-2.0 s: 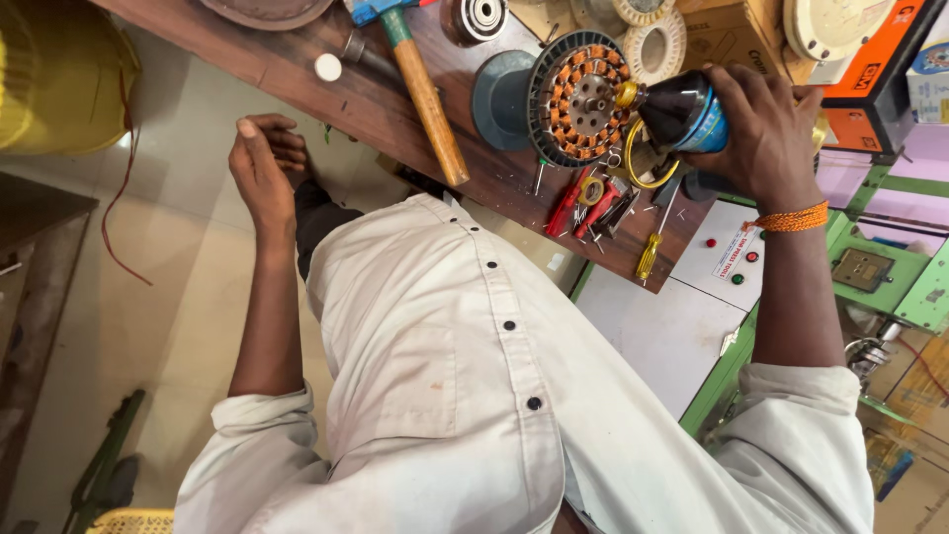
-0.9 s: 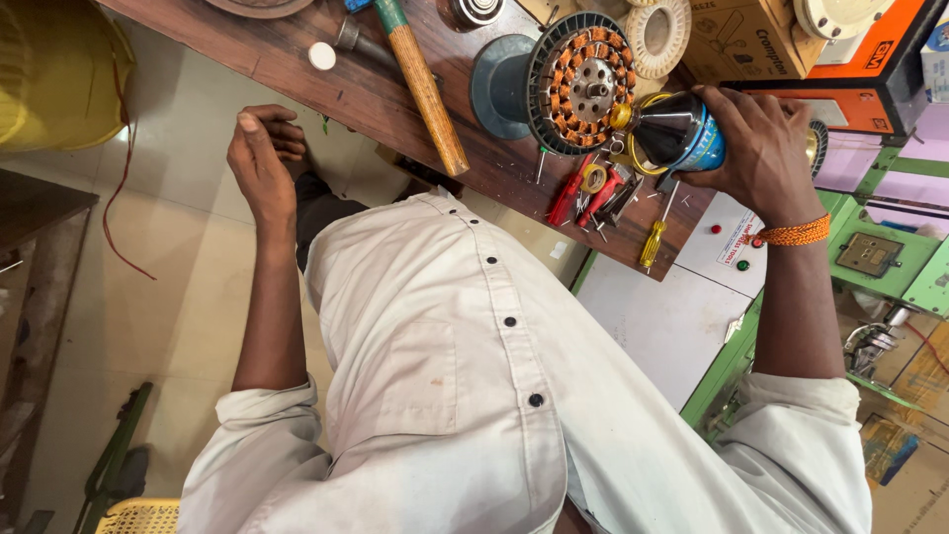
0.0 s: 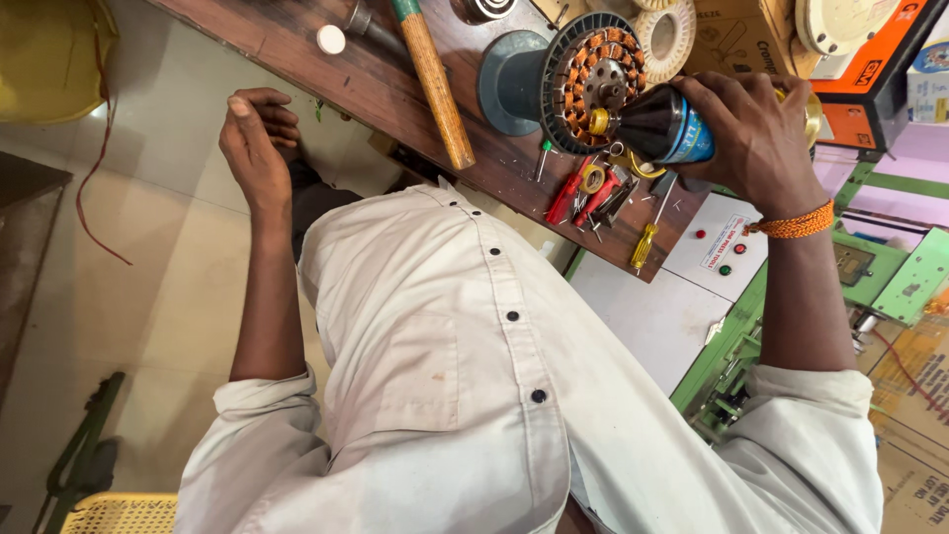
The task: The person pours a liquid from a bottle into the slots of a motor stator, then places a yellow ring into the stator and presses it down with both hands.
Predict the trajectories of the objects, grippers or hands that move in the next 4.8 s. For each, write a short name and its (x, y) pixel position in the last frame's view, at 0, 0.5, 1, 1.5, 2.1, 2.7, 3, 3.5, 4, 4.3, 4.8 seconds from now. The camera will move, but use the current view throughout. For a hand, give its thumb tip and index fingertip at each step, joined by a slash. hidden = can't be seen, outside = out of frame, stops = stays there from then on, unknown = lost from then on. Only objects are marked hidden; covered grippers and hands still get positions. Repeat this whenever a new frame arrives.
plastic bottle with blue label and yellow cap: (679, 125) (686, 92) (678, 71) (688, 70) (699, 80) (684, 61) (691, 79) (701, 111) (694, 139) (692, 152) (684, 165)
left hand: (232, 101)/(283, 102) (209, 110)/(261, 106) (178, 125)/(238, 115) (163, 138)/(223, 127) (147, 136)/(214, 124) (138, 145)/(205, 132) (143, 133)/(213, 125) (158, 124)/(224, 119) (176, 109)/(243, 109) (183, 100)/(248, 101) (189, 79)/(253, 85)
right hand: (676, 173)/(683, 86) (689, 143)/(686, 53) (679, 135)/(668, 30) (678, 124)/(696, 38) (686, 139)/(707, 45) (683, 120)/(694, 22) (685, 141)/(707, 41) (685, 165)/(715, 73) (682, 189)/(709, 97) (678, 201)/(705, 113) (665, 209)/(698, 130)

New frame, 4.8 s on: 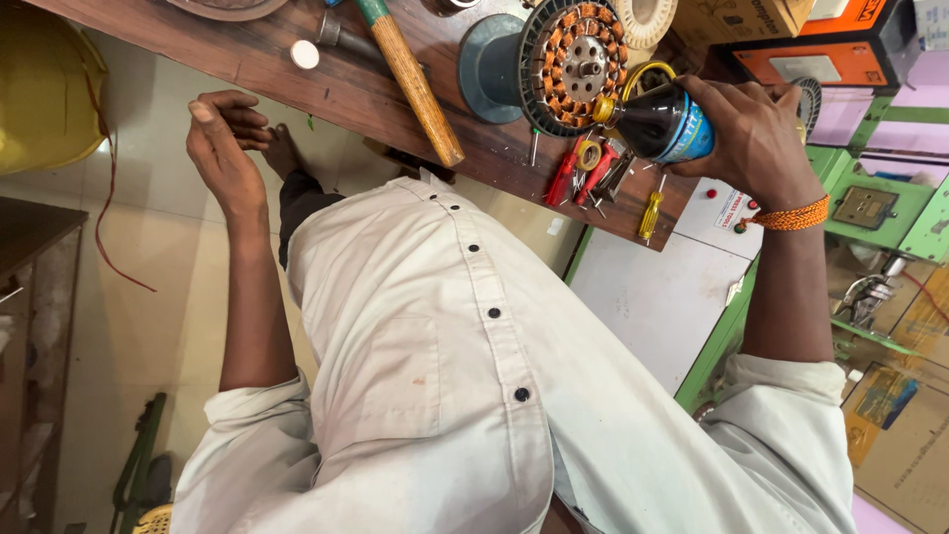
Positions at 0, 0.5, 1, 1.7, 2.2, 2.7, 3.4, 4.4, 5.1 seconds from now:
plastic bottle with blue label and yellow cap: (682, 125) (675, 134) (687, 116) (712, 77) (713, 67) (720, 45) (719, 38) (695, 116) (641, 163)
left hand: (191, 108)/(251, 104) (202, 97)/(262, 97) (215, 95)/(272, 93) (216, 90)/(274, 87) (205, 97)/(264, 91) (213, 90)/(270, 83) (229, 87)/(283, 83) (217, 80)/(271, 82) (225, 79)/(277, 86)
right hand: (667, 171)/(692, 87) (660, 185)/(690, 95) (679, 166)/(705, 78) (709, 136)/(721, 34) (709, 124)/(715, 20) (719, 101)/outside (715, 98)/outside (685, 163)/(708, 71) (616, 203)/(657, 123)

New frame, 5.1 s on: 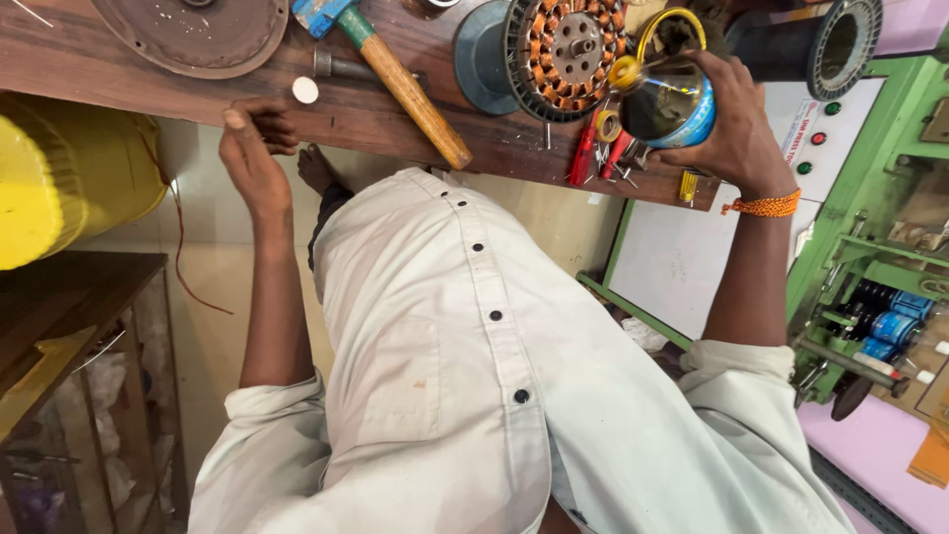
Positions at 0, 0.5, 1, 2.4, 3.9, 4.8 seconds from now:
plastic bottle with blue label and yellow cap: (678, 107) (688, 122) (695, 3) outside (709, 71) (692, 96)
left hand: (227, 117)/(281, 110) (299, 93)/(338, 99) (289, 101)/(334, 107) (289, 117)/(334, 115) stops
right hand: (655, 158)/(690, 57) (661, 175)/(700, 65) (677, 57)/outside (699, 49)/outside (693, 128)/(714, 22) (684, 149)/(693, 47)

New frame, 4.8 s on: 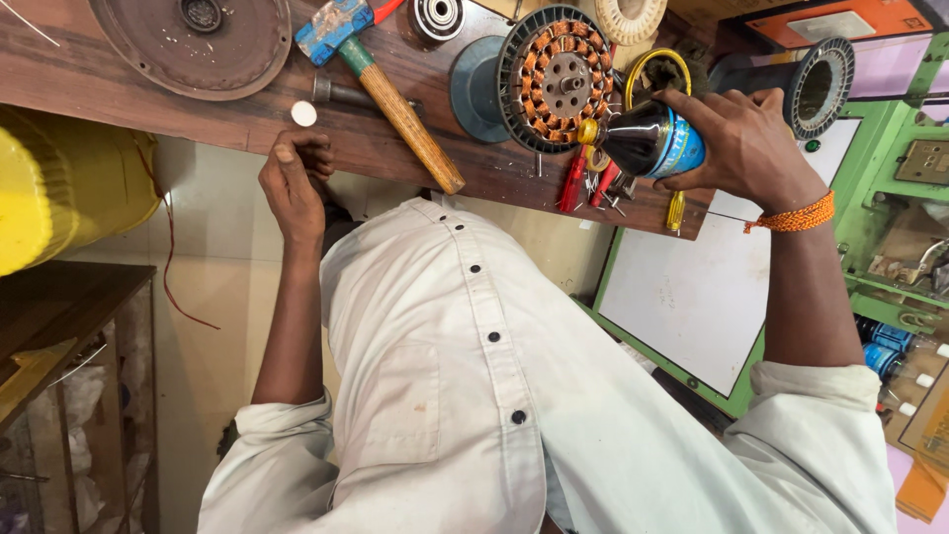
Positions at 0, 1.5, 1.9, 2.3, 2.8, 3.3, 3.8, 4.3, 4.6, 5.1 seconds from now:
plastic bottle with blue label and yellow cap: (667, 141) (663, 106) (665, 136) (669, 138) (673, 134) (683, 117) (692, 97) (694, 68) (698, 37) outside
left hand: (276, 146)/(322, 145) (252, 162)/(307, 147) (252, 155)/(306, 143) (260, 152)/(314, 145) (267, 153)/(318, 144) (269, 149)/(320, 143) (269, 151)/(320, 142) (267, 153)/(319, 142) (255, 153)/(310, 140) (240, 162)/(297, 141)
right hand: (661, 190)/(667, 96) (661, 162)/(650, 50) (659, 187)/(664, 87) (657, 190)/(670, 101) (664, 178)/(677, 102) (675, 158)/(688, 90) (681, 143)/(701, 71) (688, 111)/(705, 36) (695, 86)/(710, 2) (700, 38)/outside

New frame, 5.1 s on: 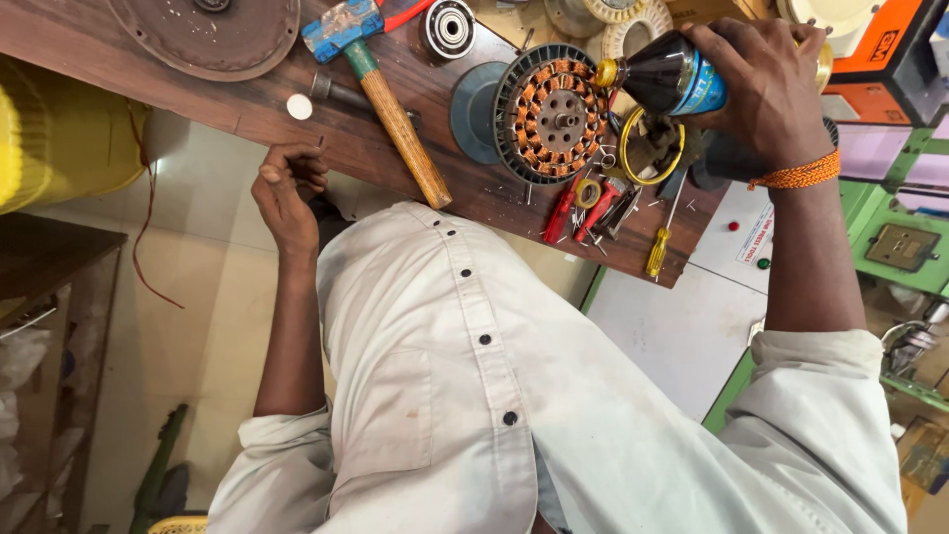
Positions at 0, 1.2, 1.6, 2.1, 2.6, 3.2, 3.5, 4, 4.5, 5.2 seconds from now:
plastic bottle with blue label and yellow cap: (694, 74) (666, 37) (672, 39) (684, 128) (621, 271) (617, 228) (620, 186) (626, 156) (644, 172) (652, 170)
motor stator with copper windings: (552, 114) (552, 114) (552, 114) (552, 114) (529, 113) (529, 96) stops
left hand: (263, 170)/(316, 155) (241, 184)/(299, 163) (237, 188)/(295, 164) (379, 69)/(401, 74) (505, 41)/(500, 34) (290, 116)/(345, 129) (203, 132)/(272, 127) (150, 162)/(231, 147) (138, 150)/(221, 134) (163, 146)/(244, 134)
right hand: (688, 117)/(702, 45) (660, 101)/outside (669, 98)/outside (646, 173)/(708, 100) (621, 297)/(668, 246) (587, 267)/(646, 196) (603, 238)/(630, 141) (618, 206)/(628, 102) (632, 224)/(652, 128) (638, 220)/(665, 125)

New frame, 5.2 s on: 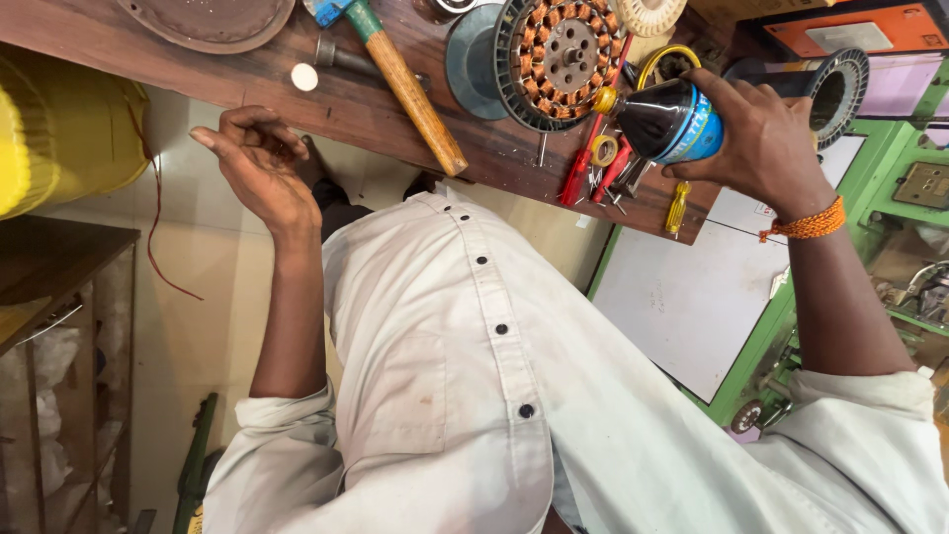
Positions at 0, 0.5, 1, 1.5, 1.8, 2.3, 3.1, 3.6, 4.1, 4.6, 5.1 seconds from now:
plastic bottle with blue label and yellow cap: (687, 123) (688, 116) (704, 91) (712, 65) (719, 34) (721, 32) (700, 70) (704, 101) (693, 138) (691, 158) (711, 159)
left hand: (192, 141)/(268, 122) (198, 144)/(273, 124) (204, 149)/(276, 127) (209, 147)/(279, 123) (209, 147)/(279, 122) (200, 151)/(271, 126) (184, 132)/(261, 120) (212, 121)/(284, 109) (210, 94)/(288, 90) (211, 68)/(293, 77) (229, 59)/(310, 67)
right hand: (673, 176)/(699, 73) (673, 168)/(700, 67) (689, 151)/(721, 45) (701, 121)/(736, 23) (708, 91)/outside (700, 90)/outside (681, 124)/(719, 16) (683, 153)/(722, 60) (674, 186)/(711, 94) (664, 196)/(714, 116) (679, 198)/(736, 122)

